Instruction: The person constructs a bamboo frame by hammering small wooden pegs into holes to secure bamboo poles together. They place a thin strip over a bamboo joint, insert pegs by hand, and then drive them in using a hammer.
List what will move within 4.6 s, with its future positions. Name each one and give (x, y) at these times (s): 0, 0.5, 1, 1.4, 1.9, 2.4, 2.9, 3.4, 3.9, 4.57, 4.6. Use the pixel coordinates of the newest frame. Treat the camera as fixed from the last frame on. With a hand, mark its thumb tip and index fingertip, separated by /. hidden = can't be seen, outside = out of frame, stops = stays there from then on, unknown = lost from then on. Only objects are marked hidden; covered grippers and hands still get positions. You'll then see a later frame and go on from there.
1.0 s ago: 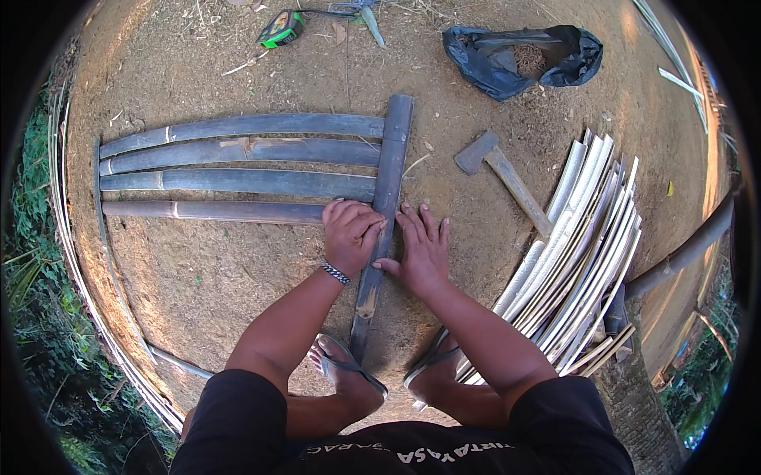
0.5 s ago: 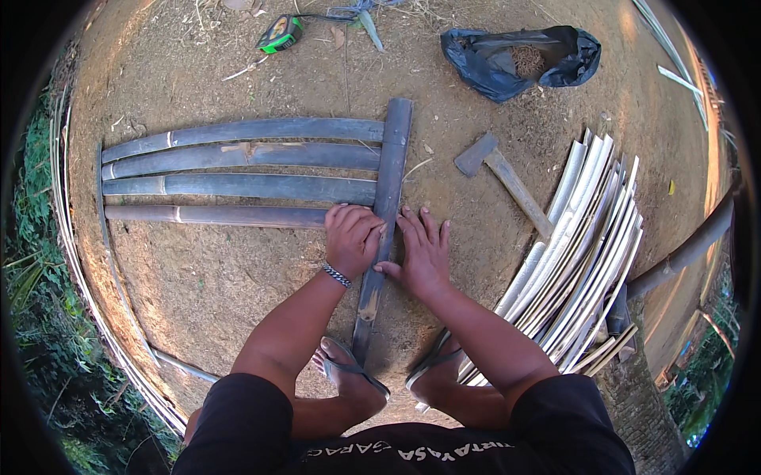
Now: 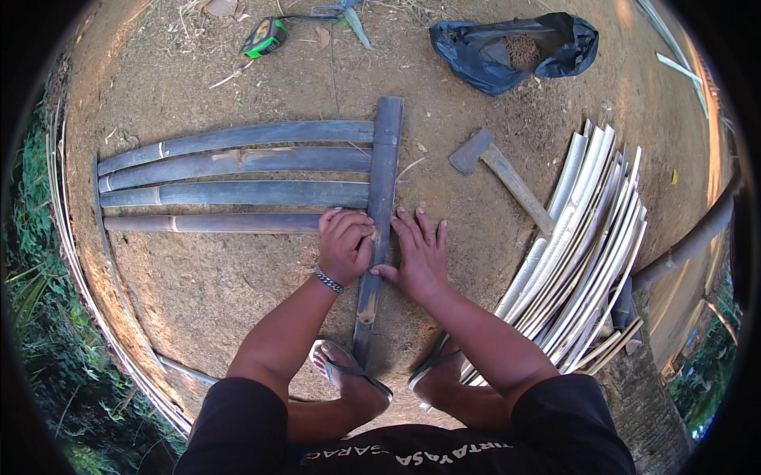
hatchet with wooden handle: (499, 167) (499, 167) (499, 167) (499, 167) (499, 167) (500, 166) (433, 246) (421, 245) (429, 248) (432, 227) (427, 220)

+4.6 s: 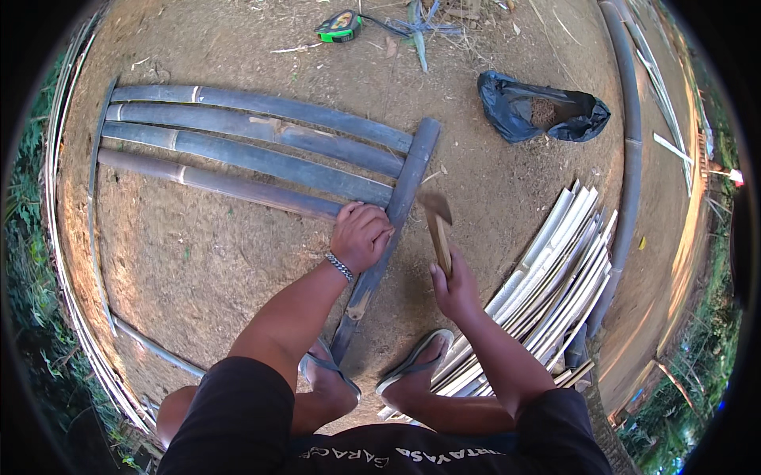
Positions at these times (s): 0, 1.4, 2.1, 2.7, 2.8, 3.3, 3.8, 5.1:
hatchet with wooden handle: (438, 233) (441, 246) (450, 252) (431, 250) (458, 265) (426, 246) (466, 286) (469, 232)
left hand: (387, 232)/(387, 230) (381, 258)/(408, 190) (380, 252)/(410, 186) unknown
right hand: (433, 268)/(445, 241) (434, 271)/(440, 241) (448, 287)/(452, 259) (443, 287)/(445, 259) (445, 290)/(447, 263) (443, 281)/(442, 259) (445, 283)/(446, 264) (465, 263)/(472, 246)

